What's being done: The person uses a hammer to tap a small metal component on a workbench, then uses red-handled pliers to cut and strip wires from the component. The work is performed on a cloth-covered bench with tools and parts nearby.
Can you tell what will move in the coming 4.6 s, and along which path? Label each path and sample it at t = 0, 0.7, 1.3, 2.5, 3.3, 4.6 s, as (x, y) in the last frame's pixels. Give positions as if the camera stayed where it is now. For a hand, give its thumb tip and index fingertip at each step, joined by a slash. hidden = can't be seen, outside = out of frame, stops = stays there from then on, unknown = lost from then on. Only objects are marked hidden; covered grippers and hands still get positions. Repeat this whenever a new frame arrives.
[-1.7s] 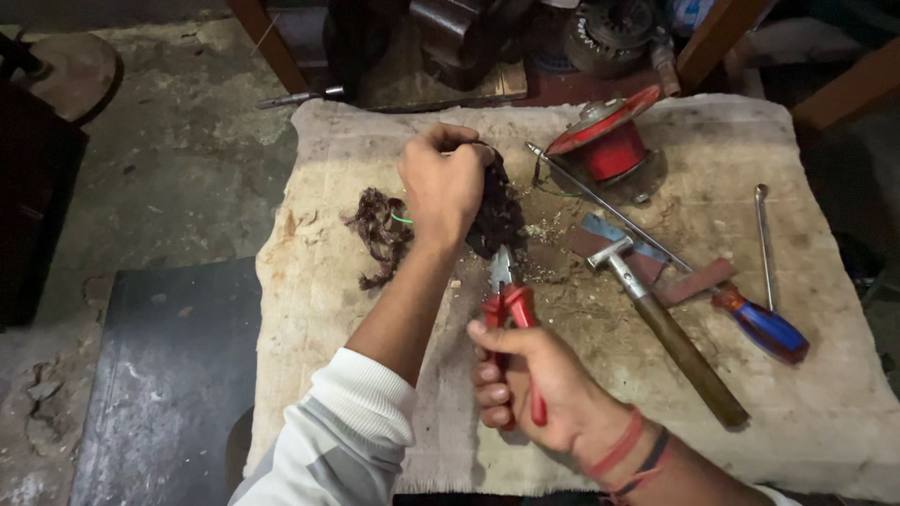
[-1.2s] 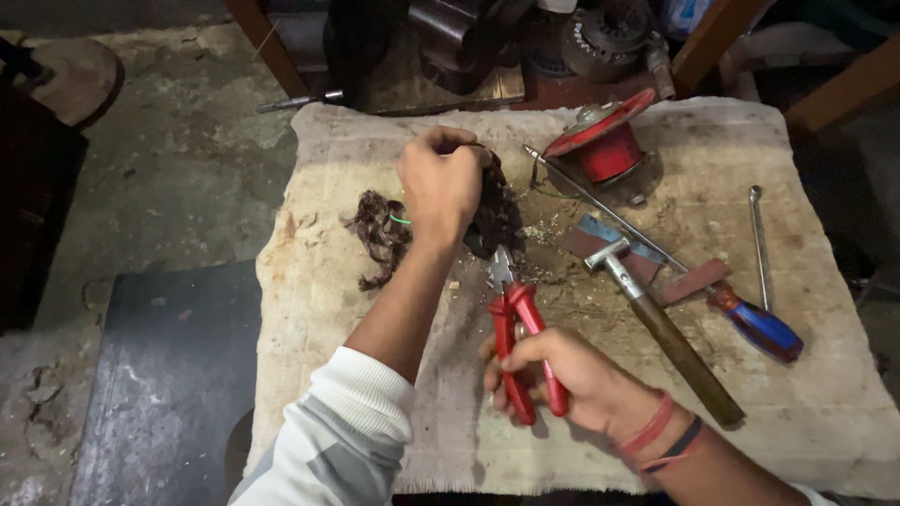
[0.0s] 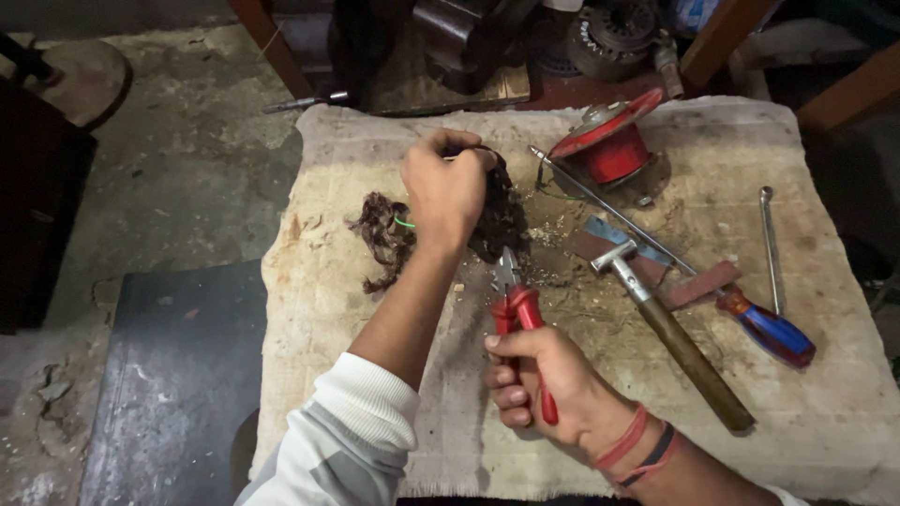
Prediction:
red-handled cutting pliers: (519, 322) (541, 314) (563, 333) (576, 269) (579, 266) (581, 256)
left hand: (481, 155)/(473, 143) (477, 151)/(473, 143) (468, 140)/(474, 140) (465, 129)/(469, 138) (471, 133)/(472, 139) (466, 121)/(469, 130)
right hand: (492, 340)/(503, 355) (555, 336)/(512, 330) (569, 369)/(522, 338) (593, 316)/(596, 237) (592, 322)/(604, 240) (594, 305)/(607, 224)

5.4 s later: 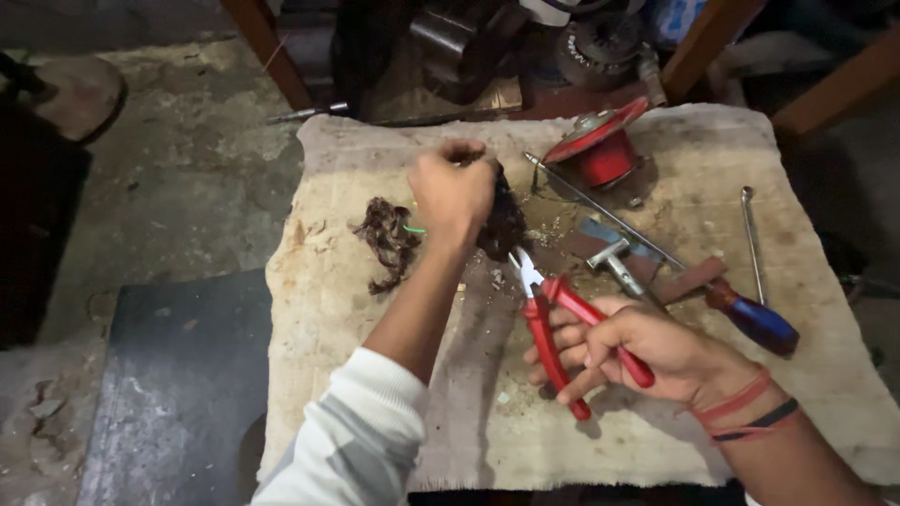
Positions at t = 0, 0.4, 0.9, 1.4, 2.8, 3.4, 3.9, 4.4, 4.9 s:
red-handled cutting pliers: (565, 320) (552, 333) (542, 323) (527, 320) (544, 326) (494, 323) (491, 315) (494, 326) (554, 308)
left hand: (485, 155)/(475, 148) (483, 178)/(477, 161) (480, 179)/(474, 164) (481, 162)/(475, 148) (468, 143)/(465, 137) stops
right hand: (595, 358)/(526, 317) (584, 372)/(520, 333) (567, 357)/(519, 332) (507, 351)/(509, 339) (552, 350)/(526, 328) (519, 371)/(468, 315) (511, 359)/(467, 312) (498, 328)/(483, 334) (547, 291)/(539, 306)

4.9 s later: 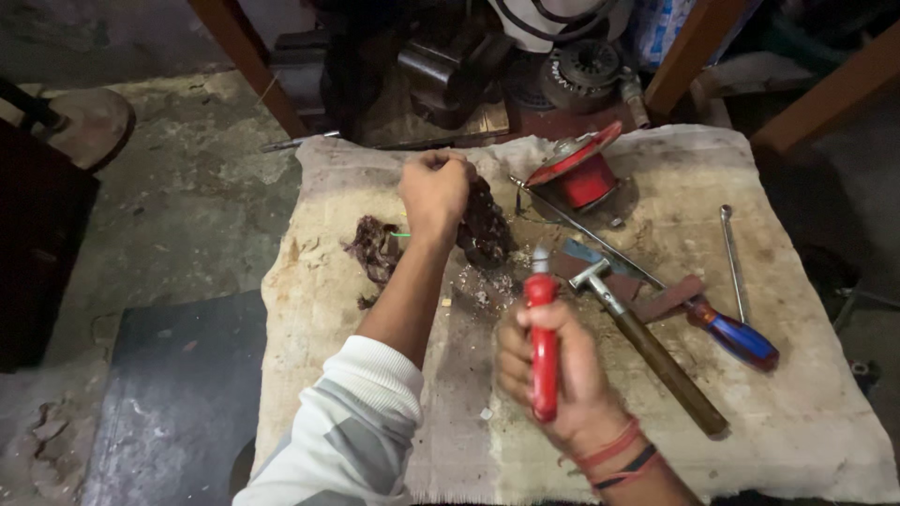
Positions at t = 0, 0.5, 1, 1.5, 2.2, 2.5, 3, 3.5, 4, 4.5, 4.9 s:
red-handled cutting pliers: (541, 326) (575, 310) (582, 325) (550, 339) (505, 323) (501, 315) (498, 298) (517, 303) (506, 305) (529, 316) (525, 310)
round motor stator with burnt windings and coloured leads: (478, 222) (483, 221) (483, 210) (478, 196) (496, 191) (485, 188) (488, 188) (496, 189) (496, 190) (493, 195) (494, 197)
left hand: (461, 165)/(463, 163) (466, 160)/(464, 154) (467, 167)/(449, 188) (434, 162)/(449, 164) (455, 149)/(448, 179) (435, 155)/(427, 184) (436, 153)/(426, 181) (451, 151)/(441, 186) (449, 148)/(439, 176) (448, 148)/(432, 166) (448, 156)/(433, 171)
right hand: (535, 309)/(528, 325) (579, 309)/(539, 303) (589, 314)/(540, 318) (545, 339)/(515, 337) (541, 366)/(474, 309) (533, 349)/(468, 290) (527, 324)/(468, 274) (533, 305)/(479, 283) (497, 334)/(488, 311) (550, 345)/(499, 304) (543, 336)/(492, 298)

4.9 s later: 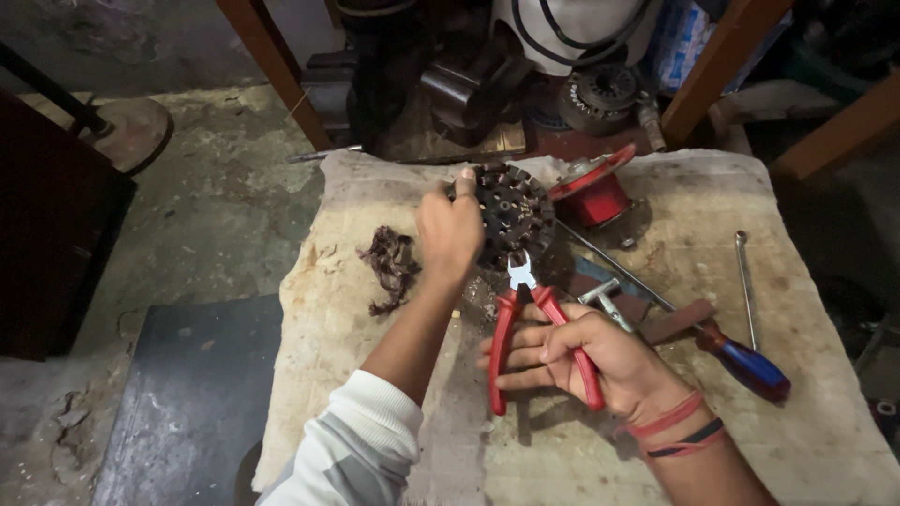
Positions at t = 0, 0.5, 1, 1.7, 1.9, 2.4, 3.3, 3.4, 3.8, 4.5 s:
red-handled cutting pliers: (533, 326) (544, 323) (546, 355) (571, 349) (572, 350) (574, 350) (571, 350) (571, 350) (575, 352) (580, 346)
round motor stator with burnt windings and coloured leads: (508, 214) (507, 213) (512, 215) (504, 208) (505, 212) (487, 241) (521, 259) (522, 257) (525, 253) (510, 252)
left hand: (465, 172)/(450, 186) (462, 169)/(449, 184) (468, 171)/(459, 185) (461, 165)/(447, 183) (483, 157)/(458, 180) (495, 197)/(474, 190) (531, 261)/(510, 178) (539, 275)/(519, 189) (541, 243)/(525, 193) (504, 213)/(470, 193)
right hand: (551, 354)/(501, 313) (555, 348)/(512, 313) (567, 396)/(514, 337) (575, 374)/(542, 337) (576, 372)/(543, 339) (578, 371)/(545, 340) (576, 363)/(543, 340) (578, 363)/(544, 338) (582, 364)/(549, 339) (586, 359)/(550, 334)

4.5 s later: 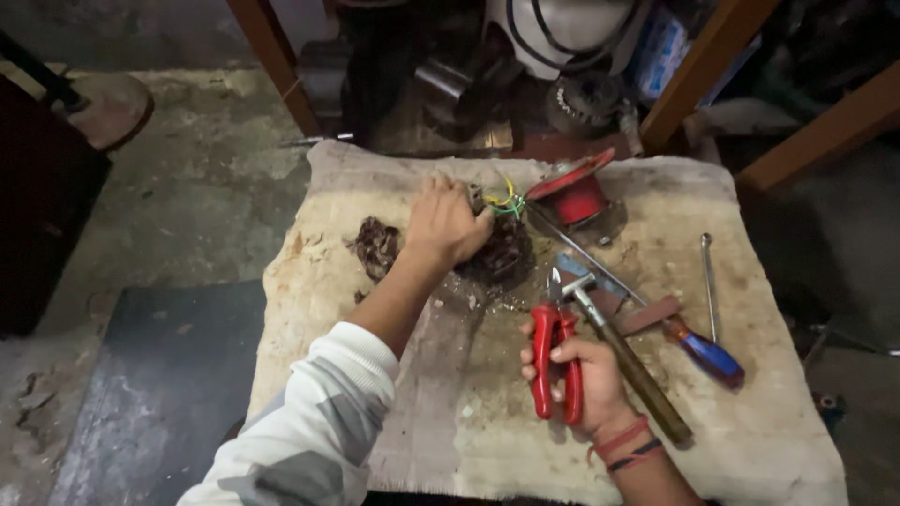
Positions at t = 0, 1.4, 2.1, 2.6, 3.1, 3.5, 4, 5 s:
red-handled cutting pliers: (555, 340) (573, 296) (593, 282) (585, 273) (583, 289) stops
left hand: (489, 209)/(456, 189) (493, 219)/(466, 207) (496, 221)/(462, 202) (499, 226)/(465, 210) stops
right hand: (560, 352)/(527, 328) (582, 324)/(550, 301) (604, 321)/(593, 259) (601, 309)/(602, 245) (597, 304)/(601, 307) (597, 300)/(600, 286) (595, 299)/(602, 305) (587, 298)/(588, 307)

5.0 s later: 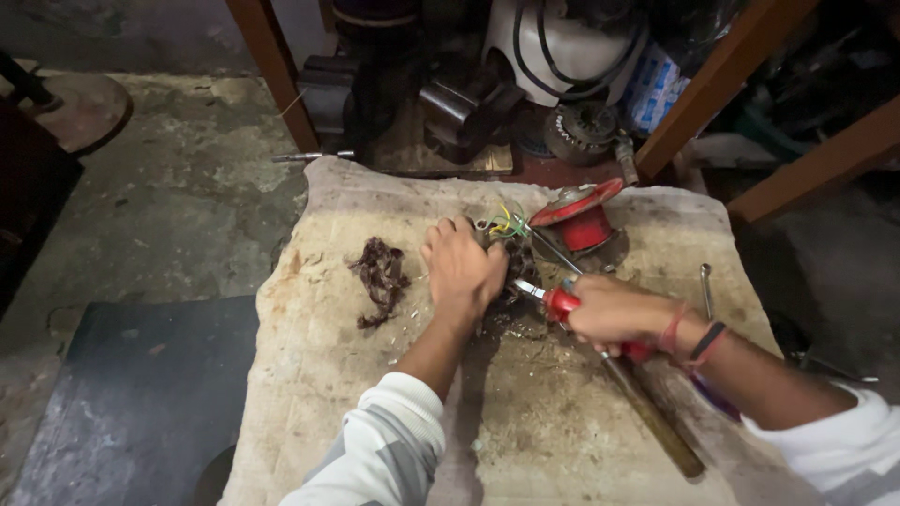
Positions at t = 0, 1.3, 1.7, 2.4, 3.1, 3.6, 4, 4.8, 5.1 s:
red-handled cutting pliers: (575, 311) (591, 342) (577, 343) (568, 337) (572, 333) (563, 343) (554, 355) stops
round motor stator with burnt windings and coloured leads: (503, 270) (499, 278) (498, 276) (496, 283) stops
left hand: (496, 245)/(465, 228) (489, 256)/(469, 230) stops
right hand: (582, 323)/(583, 331) (603, 355)/(566, 338) (595, 354)/(555, 326) (583, 361)/(533, 335) (596, 345)/(542, 335) (569, 368)/(526, 346) (558, 372)/(530, 353) (543, 376)/(528, 362) (547, 368)/(530, 358)

